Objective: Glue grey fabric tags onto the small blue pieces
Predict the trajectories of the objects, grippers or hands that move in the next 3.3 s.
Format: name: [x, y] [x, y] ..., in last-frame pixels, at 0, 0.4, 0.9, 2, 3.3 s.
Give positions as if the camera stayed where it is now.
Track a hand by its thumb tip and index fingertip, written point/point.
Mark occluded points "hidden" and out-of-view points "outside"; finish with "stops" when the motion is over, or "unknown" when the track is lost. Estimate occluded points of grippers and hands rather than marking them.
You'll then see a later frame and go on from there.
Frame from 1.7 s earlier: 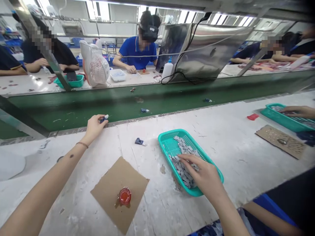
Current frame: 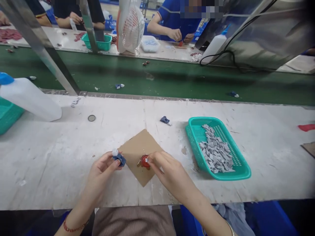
small blue piece with white tip: [119, 157] [126, 161] [134, 159] [141, 162] [141, 147]
grey fabric tag: [147, 160] [147, 161] [150, 158] [143, 161] [136, 148]
left hand: [119, 158]/[120, 152] [128, 161]/[129, 154] [135, 161]/[135, 155] [146, 164]/[141, 161] [143, 150]/[138, 141]
right hand: [152, 160]/[151, 167] [152, 161]/[150, 167] [156, 157]/[155, 160] [156, 170]/[148, 172] [194, 152]/[187, 151]

